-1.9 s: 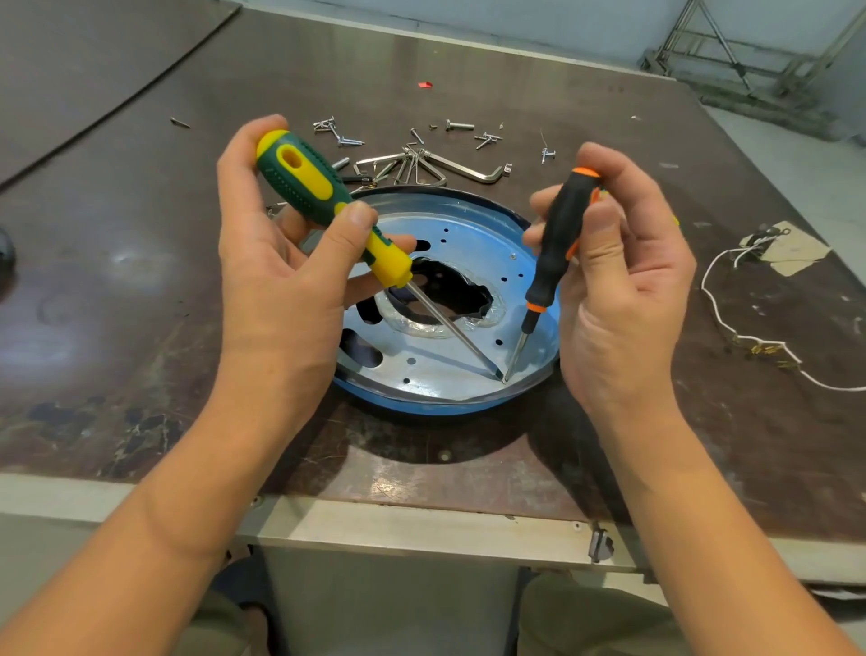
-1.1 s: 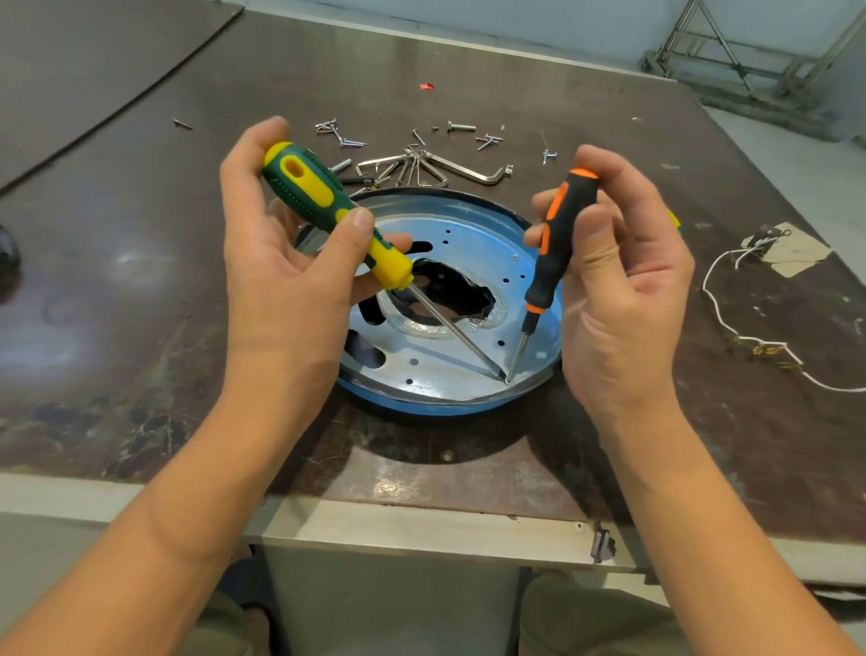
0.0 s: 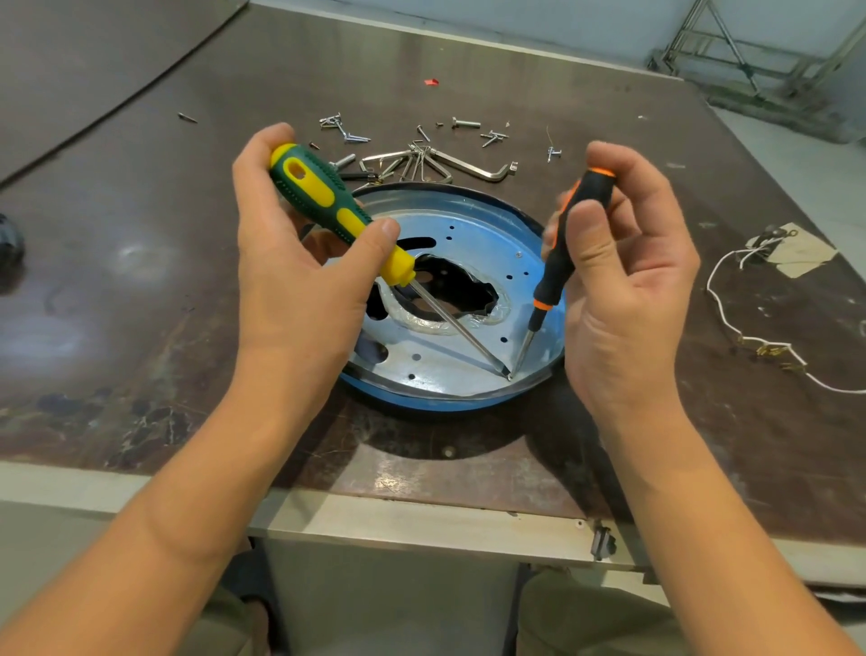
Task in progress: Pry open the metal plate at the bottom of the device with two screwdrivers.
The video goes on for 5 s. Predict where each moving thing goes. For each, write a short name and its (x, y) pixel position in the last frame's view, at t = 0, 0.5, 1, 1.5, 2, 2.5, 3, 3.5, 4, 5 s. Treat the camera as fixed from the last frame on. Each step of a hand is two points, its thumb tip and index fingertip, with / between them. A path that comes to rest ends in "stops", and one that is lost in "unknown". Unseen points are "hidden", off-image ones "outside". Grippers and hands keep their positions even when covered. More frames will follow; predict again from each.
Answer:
black and orange screwdriver: (556, 273) (557, 273) (582, 282) (565, 288) (557, 273) (566, 276) (577, 277) (581, 283) (574, 280) (573, 281)
left hand: (390, 223)/(307, 131) (388, 223)/(304, 134) (387, 223)/(305, 135) (387, 223)/(300, 134) (386, 222)/(303, 137) (384, 224)/(303, 139) (385, 222)/(301, 137) (386, 223)/(304, 136) (387, 224)/(308, 140) (377, 233)/(290, 155)
right hand: (570, 198)/(577, 162) (605, 208)/(586, 168) (638, 219)/(605, 189) (638, 205)/(576, 189) (598, 214)/(597, 154) (616, 223)/(602, 173) (633, 218)/(614, 186) (634, 202)/(615, 183) (619, 191)/(607, 173) (600, 194)/(610, 168)

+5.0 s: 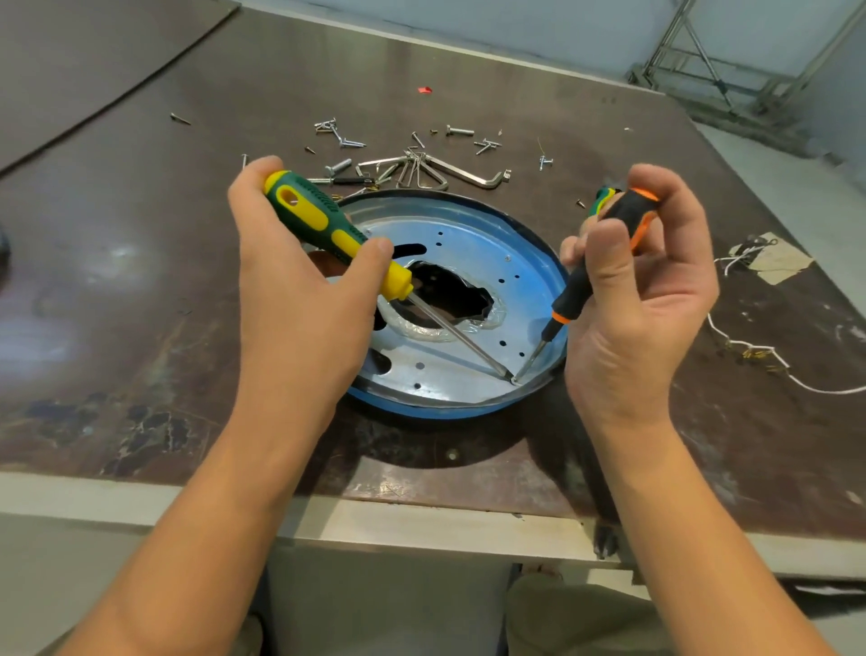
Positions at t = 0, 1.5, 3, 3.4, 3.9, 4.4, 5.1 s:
green and yellow screwdriver: (388, 275) (388, 276) (383, 283) (378, 308) (382, 306) stops
black and orange screwdriver: (579, 285) (578, 287) (574, 283) (567, 279) (569, 281) (576, 285) (590, 318)
left hand: (386, 237)/(300, 158) (383, 237)/(296, 160) (363, 234)/(294, 196) (334, 254)/(287, 233) (341, 255)/(292, 194) (347, 253)/(331, 217) (348, 253)/(331, 227)
right hand: (608, 202)/(615, 177) (641, 209)/(619, 175) (621, 218)/(603, 186) (607, 225)/(599, 178) (620, 222)/(604, 180) (624, 225)/(606, 191) (602, 301)/(597, 309)

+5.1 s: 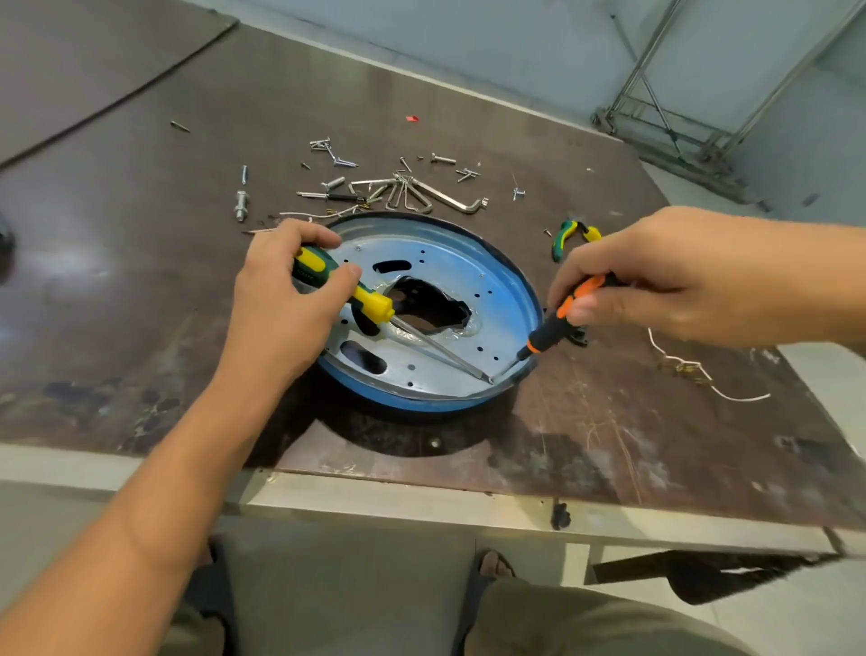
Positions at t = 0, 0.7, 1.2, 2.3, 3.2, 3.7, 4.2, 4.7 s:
black and orange screwdriver: (553, 326) (541, 315) (543, 317) (552, 330) (549, 317) (541, 314) (548, 324) (540, 314)
left hand: (354, 264)/(340, 241) (357, 264)/(343, 247) (354, 265)/(341, 246) (359, 263)/(339, 244) (379, 281)/(346, 248) stops
right hand: (562, 313)/(559, 320) (540, 314)/(513, 282) (535, 324)/(508, 277) (543, 304)/(539, 280) (526, 286)/(521, 260) (522, 266)/(537, 279) (541, 276)/(524, 261) (560, 300)/(511, 284)

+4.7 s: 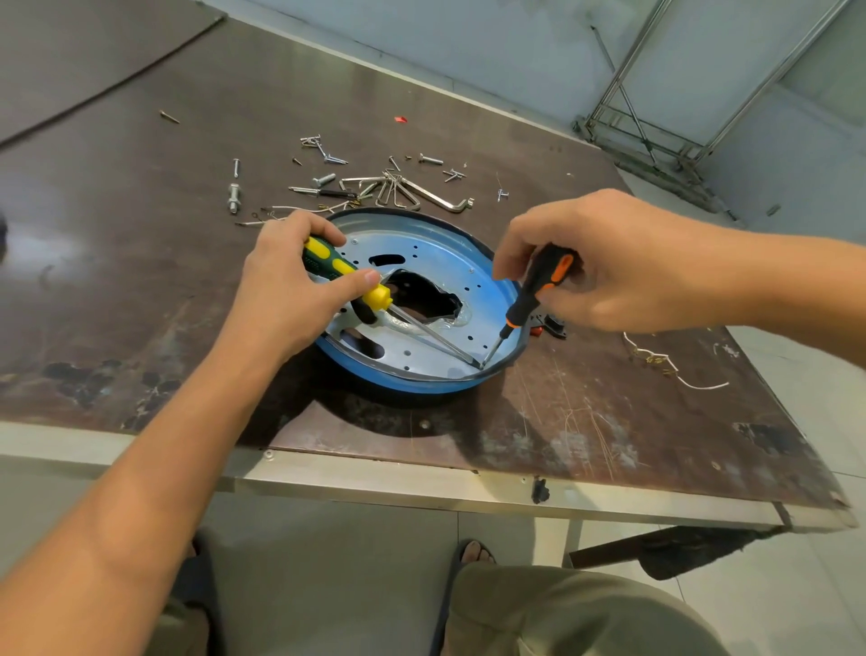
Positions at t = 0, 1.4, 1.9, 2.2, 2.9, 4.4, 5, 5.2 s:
black and orange screwdriver: (524, 303) (525, 300) (527, 302) (536, 300) (544, 309) (480, 325) (467, 325) (469, 325)
right hand: (542, 290)/(498, 275) (565, 287)/(506, 279) (504, 264)/(504, 248) (546, 300)/(498, 232) (540, 315)/(505, 277) (466, 360)/(508, 355) (456, 362)/(501, 352) (458, 362)/(503, 353)

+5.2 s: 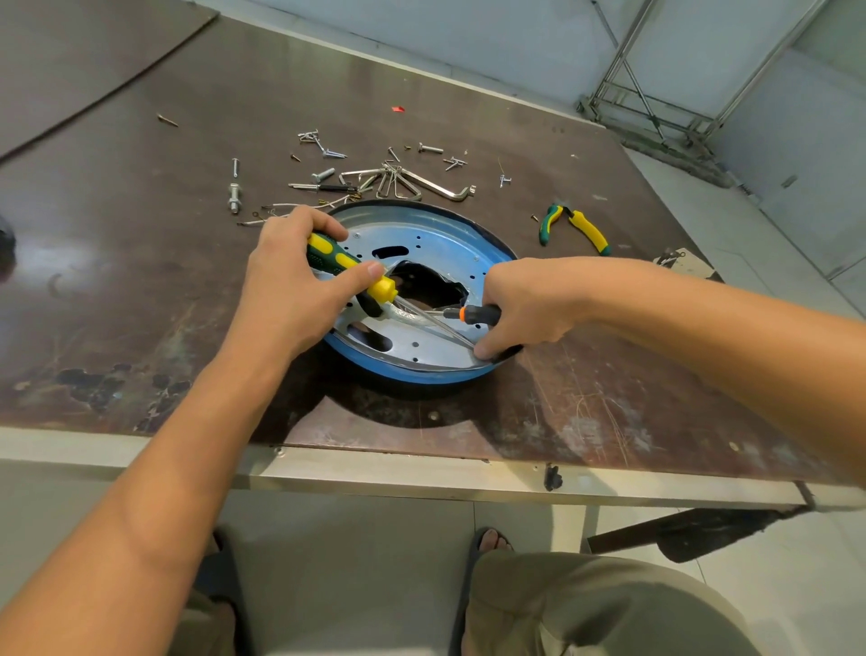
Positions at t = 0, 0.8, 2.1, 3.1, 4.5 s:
right hand: (464, 352)/(509, 340) (476, 349)/(513, 342) (481, 351)/(501, 342) (486, 351)/(500, 343) (492, 348)/(503, 346)

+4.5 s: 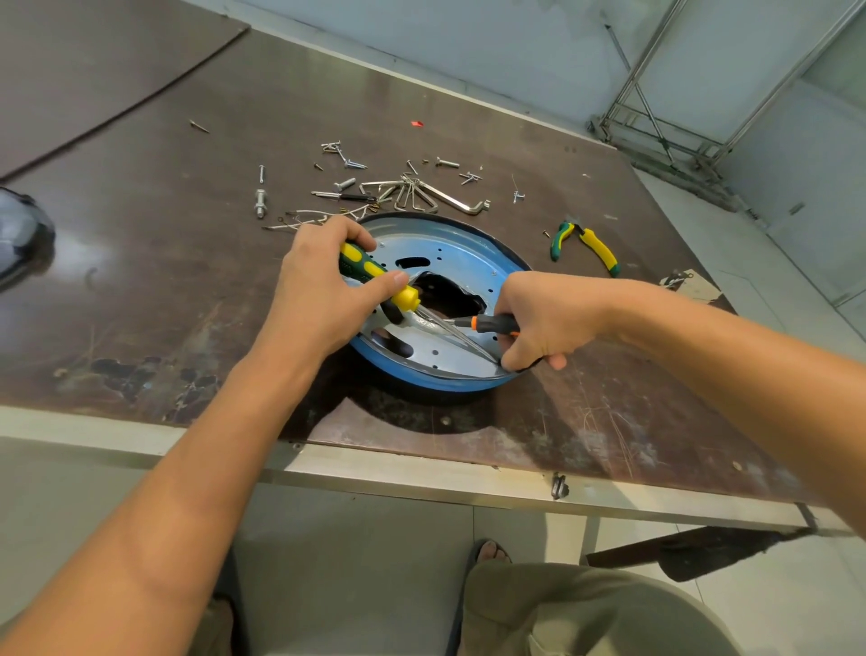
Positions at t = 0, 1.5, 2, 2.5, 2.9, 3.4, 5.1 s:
green and yellow screwdriver: (410, 300) (410, 301) (411, 301) (413, 299) (412, 302) (416, 304) (333, 248)
black and orange screwdriver: (487, 323) (488, 325) (492, 320) (585, 292) (594, 326) (580, 307) (511, 289)
round blue device with metal plate: (441, 300) (441, 300) (441, 300) (441, 300) (441, 300) (444, 302) (463, 299)
left hand: (403, 273)/(376, 246) (404, 275)/(375, 246) (404, 273)/(375, 245) (405, 274)/(377, 245) (403, 274)/(378, 246) (409, 283)/(376, 244) (284, 145)/(272, 121)
right hand: (504, 357)/(516, 356) (502, 357)/(521, 351) (506, 355)/(523, 352) (565, 310)/(592, 331) (572, 336)/(582, 355) (555, 300)/(549, 318) (532, 247)/(514, 274)

